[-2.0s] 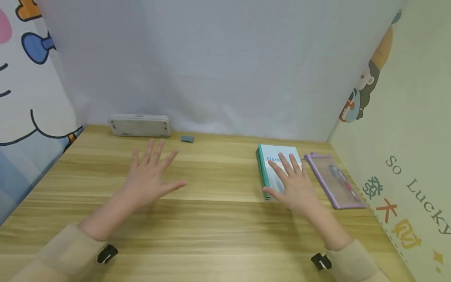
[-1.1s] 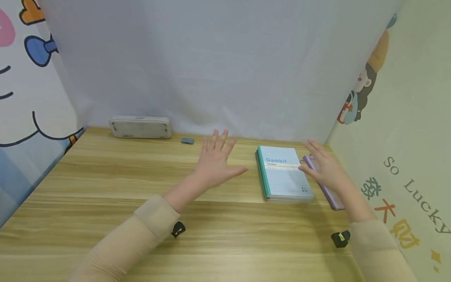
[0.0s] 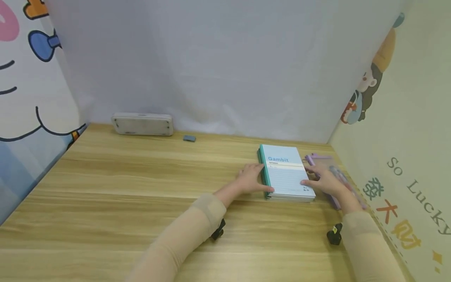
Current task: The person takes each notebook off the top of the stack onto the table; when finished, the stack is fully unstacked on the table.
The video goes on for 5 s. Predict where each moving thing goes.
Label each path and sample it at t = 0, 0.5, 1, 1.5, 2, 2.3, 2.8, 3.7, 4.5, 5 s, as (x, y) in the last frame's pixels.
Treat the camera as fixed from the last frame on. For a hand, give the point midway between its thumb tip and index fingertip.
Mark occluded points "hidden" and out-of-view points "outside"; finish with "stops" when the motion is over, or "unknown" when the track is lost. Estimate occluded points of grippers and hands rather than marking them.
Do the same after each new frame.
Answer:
light blue Gambit notebook: (286, 169) (286, 168) (287, 160) (275, 151) (256, 155) (244, 162) (233, 166) (232, 170) stops
left hand: (264, 173) (264, 173) (261, 166) (251, 151) (232, 153) (223, 158) (213, 163) (212, 165) (237, 160) (254, 166)
right hand: (295, 171) (296, 170) (297, 158) (288, 151) (269, 153) (255, 164) (245, 170) (245, 174) (284, 166) (294, 169)

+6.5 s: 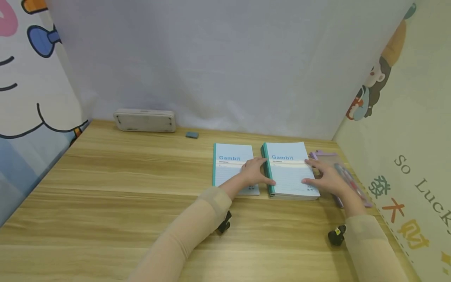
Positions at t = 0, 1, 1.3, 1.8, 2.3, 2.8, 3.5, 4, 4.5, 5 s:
light blue Gambit notebook: (290, 168) (289, 154) (283, 149) (265, 141) (243, 142) (217, 145) (190, 158) (185, 164) stops
left hand: (266, 168) (261, 153) (258, 147) (240, 141) (221, 141) (196, 146) (174, 157) (170, 163) (170, 164) (182, 155)
right hand: (297, 168) (295, 151) (291, 150) (277, 147) (257, 149) (233, 151) (207, 164) (202, 169) (201, 170) (214, 161)

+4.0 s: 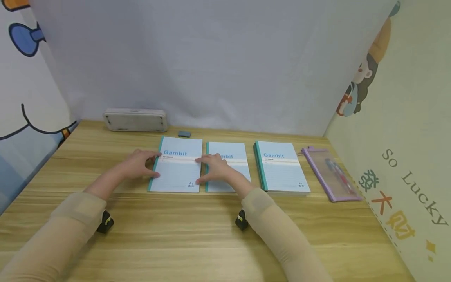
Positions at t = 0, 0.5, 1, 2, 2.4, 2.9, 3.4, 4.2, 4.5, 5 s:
left hand: (162, 162) (162, 164) (174, 155) (223, 146) (240, 152) (253, 162) (259, 167) (260, 168) (262, 164) (259, 160)
right hand: (194, 168) (194, 169) (206, 159) (268, 156) (285, 159) (290, 163) (288, 167) (289, 167) (292, 165) (292, 160)

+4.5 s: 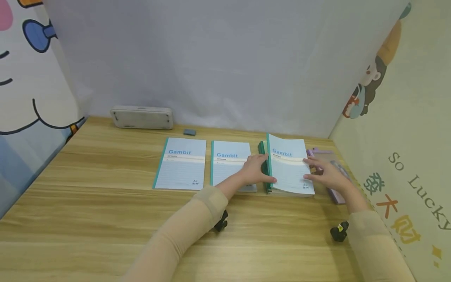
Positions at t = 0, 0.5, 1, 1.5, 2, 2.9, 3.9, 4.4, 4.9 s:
light blue Gambit notebook: (290, 164) (288, 160) (281, 150) (272, 142) (258, 131) (218, 127) (161, 139) (141, 152) (133, 156)
left hand: (267, 164) (264, 160) (256, 151) (247, 143) (233, 136) (193, 133) (139, 143) (124, 152) (117, 157)
right hand: (296, 166) (297, 161) (292, 154) (285, 145) (271, 139) (234, 141) (180, 153) (161, 164) (152, 168)

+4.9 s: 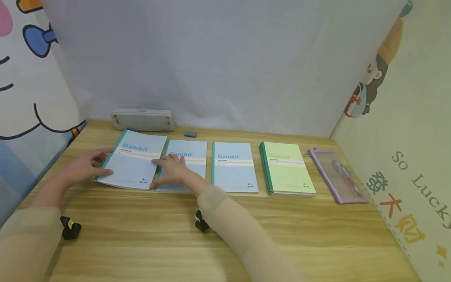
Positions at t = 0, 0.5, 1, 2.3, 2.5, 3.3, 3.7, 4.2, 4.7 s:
left hand: (119, 159) (119, 164) (124, 157) (207, 143) (226, 146) (265, 165) (265, 168) (266, 168) (266, 161)
right hand: (153, 170) (153, 170) (166, 161) (279, 150) (288, 152) (297, 163) (294, 168) (293, 168) (297, 161)

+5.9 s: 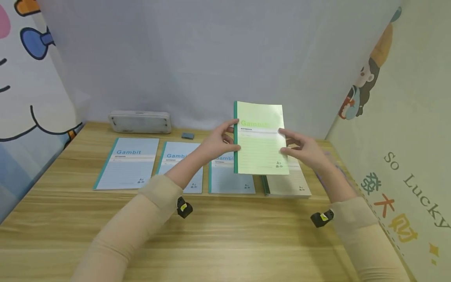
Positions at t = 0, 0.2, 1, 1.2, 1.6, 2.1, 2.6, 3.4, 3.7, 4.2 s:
light green Gambit notebook: (261, 138) (250, 138) (193, 149) (178, 155) (148, 177) (126, 212) (105, 227) (102, 233) stops
left hand: (237, 133) (226, 131) (172, 139) (158, 146) (135, 164) (119, 196) (102, 210) (96, 216) (103, 204) (133, 178)
right hand: (274, 139) (265, 138) (217, 150) (202, 154) (173, 176) (151, 208) (133, 222) (130, 228) (136, 221) (170, 193)

